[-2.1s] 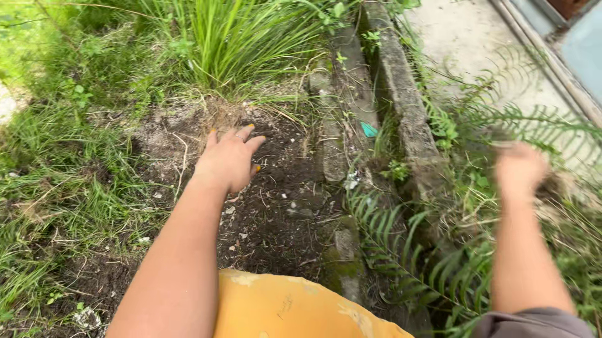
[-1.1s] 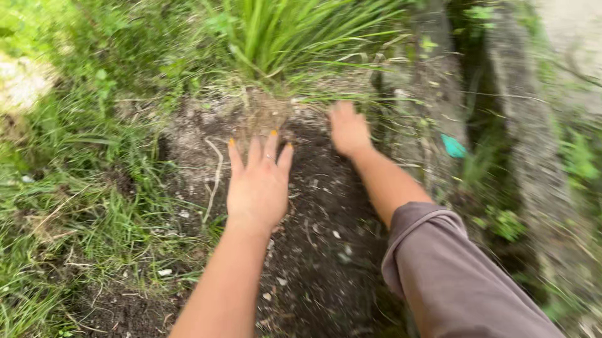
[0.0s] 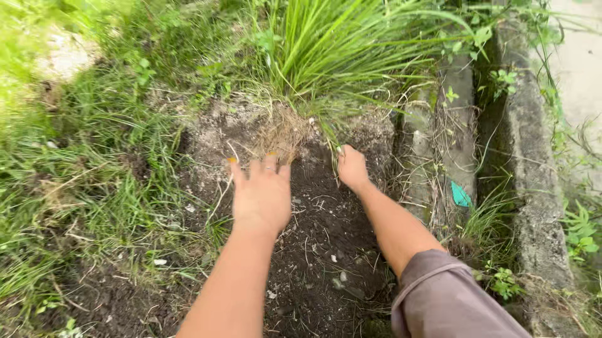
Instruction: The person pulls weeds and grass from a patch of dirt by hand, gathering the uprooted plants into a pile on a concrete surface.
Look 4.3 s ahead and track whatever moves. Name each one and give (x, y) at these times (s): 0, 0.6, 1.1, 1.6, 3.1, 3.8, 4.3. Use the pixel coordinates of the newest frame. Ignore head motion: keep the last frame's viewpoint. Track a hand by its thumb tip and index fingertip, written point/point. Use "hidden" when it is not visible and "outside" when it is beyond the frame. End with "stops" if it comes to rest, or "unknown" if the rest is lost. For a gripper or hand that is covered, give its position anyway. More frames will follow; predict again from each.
dry brown grass tuft: (282, 133) (282, 133) (282, 133) (286, 123) (525, 305) hidden hidden
left hand: (275, 191)/(280, 168) (221, 193)/(222, 165) (128, 197)/(131, 170) (104, 222)/(112, 196) (306, 221)/(331, 195) (289, 197)/(304, 161) (281, 142)/(277, 114)
right hand: (341, 152)/(341, 152) (348, 127)/(347, 135) (291, 141)/(316, 155) (303, 157)/(303, 159) outside/(503, 319) (386, 224)/(393, 220) (282, 162)/(290, 148)

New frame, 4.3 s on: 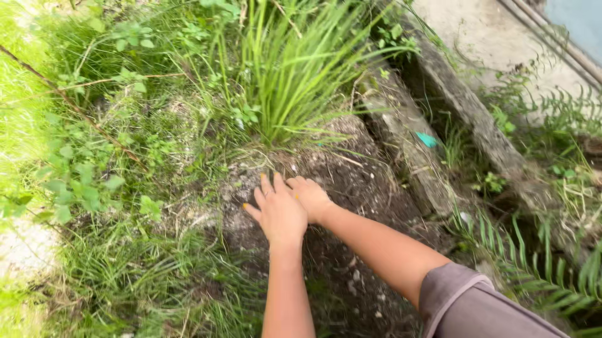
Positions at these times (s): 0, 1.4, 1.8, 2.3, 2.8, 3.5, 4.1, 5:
large clump of tall green grass: (287, 94) (287, 94) (279, 81) (317, 152) (330, 173) (315, 222) (312, 199) (305, 203)
left hand: (294, 197)/(274, 175) (273, 193)/(256, 174) (273, 189)/(258, 172) (276, 190)/(261, 173) (270, 189)/(253, 173) (239, 204)/(219, 190) (224, 215)/(201, 194) (235, 222)/(212, 199)
right hand: (291, 209)/(287, 192) (302, 170)/(304, 170) (263, 115)/(242, 101) (292, 149)/(293, 150) (302, 176)/(302, 175) (293, 256)/(279, 250) (308, 227)/(296, 223) (317, 204)/(314, 197)

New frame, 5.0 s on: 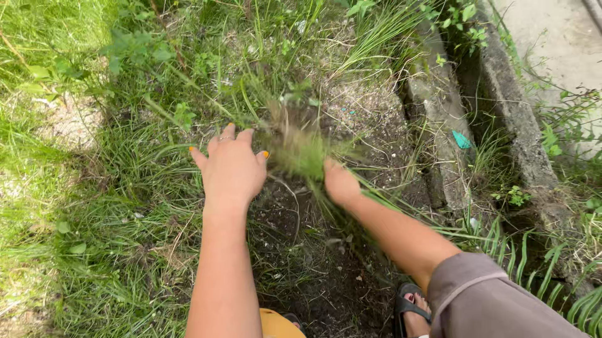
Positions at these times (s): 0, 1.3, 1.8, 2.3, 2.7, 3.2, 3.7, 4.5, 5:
large clump of tall green grass: (325, 167) outside stops
thin bunch of long grass blades: (376, 39) (376, 39) (376, 39) (376, 39) (376, 39) (376, 39) (376, 39) (376, 39) (340, 72)
left hand: (262, 156)/(246, 132) (297, 157)/(298, 125) (307, 147)/(292, 90) unknown
right hand: (333, 174)/(332, 168) (413, 151)/(416, 148) (357, 162)/(359, 137) unknown

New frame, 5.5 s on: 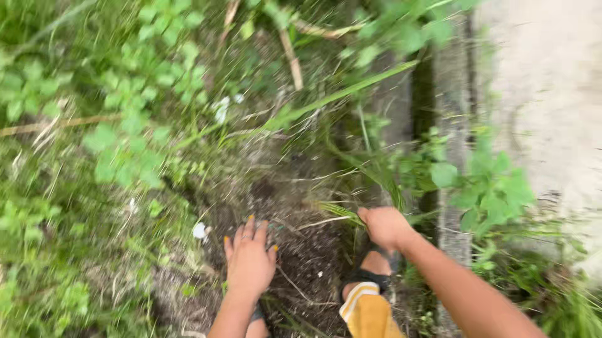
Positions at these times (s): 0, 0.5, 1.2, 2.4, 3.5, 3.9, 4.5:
thin bunch of long grass blades: (367, 208) outside outside hidden hidden hidden hidden
left hand: (272, 252)/(263, 222) (303, 291)/(305, 256) outside outside outside outside outside
right hand: (370, 225)/(367, 220) (432, 313)/(432, 302) outside outside outside outside outside

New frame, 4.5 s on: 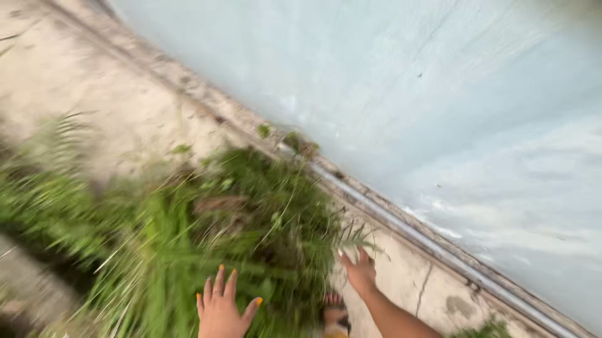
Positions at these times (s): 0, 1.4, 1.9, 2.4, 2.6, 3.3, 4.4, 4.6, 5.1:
heap of green weeds and ferns: (221, 244) (246, 206) (219, 216) (250, 188) (250, 183) (220, 154) (171, 189) (181, 196) (202, 245)
left hand: (254, 292)/(229, 263) (261, 235)/(245, 234) (223, 267)/(201, 265) (283, 225)/(263, 216) (285, 222)/(266, 210) (278, 123)/(265, 105) (191, 156)/(179, 154) (224, 144)/(218, 145) (280, 171)/(274, 174)
right hand: (341, 254)/(360, 247) (277, 251)/(284, 248) (272, 261)/(276, 258) (313, 231)/(312, 229) (343, 206)/(342, 203) (296, 138)/(310, 123) (259, 140)/(259, 129) (260, 154)/(258, 153) (289, 155)/(287, 148)

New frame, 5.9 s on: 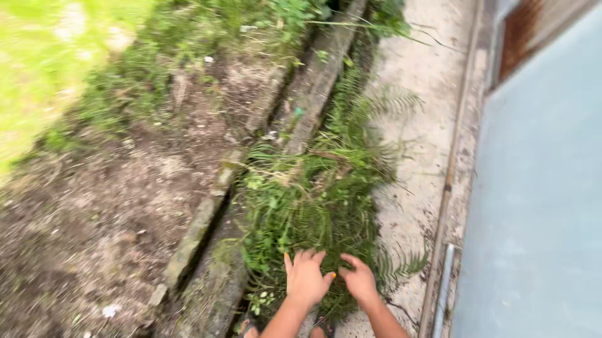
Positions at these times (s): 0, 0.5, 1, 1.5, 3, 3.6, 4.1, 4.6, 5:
small green grass tuft: hidden hidden hidden (52, 139) (52, 139) (80, 127) (91, 104) (105, 132) (109, 134)
small green grass tuft: hidden hidden hidden hidden hidden (1, 92) (15, 103) (50, 97) (90, 112)
left hand: (331, 277)/(321, 253) (157, 246)/(149, 227) (73, 252)/(63, 239) (38, 184)/(31, 179) (31, 134)/(19, 121) (22, 102)/(9, 90) (24, 120)/(18, 107) (43, 111)/(52, 111) (36, 133)/(22, 112)
right hand: (342, 270)/(344, 257) (249, 199)/(253, 186) (197, 152)/(199, 146) (115, 168)/(118, 165) (66, 131)/(70, 114) (92, 126)/(90, 125) (99, 111)/(103, 108) (88, 120)/(92, 129) (90, 118)/(107, 117)

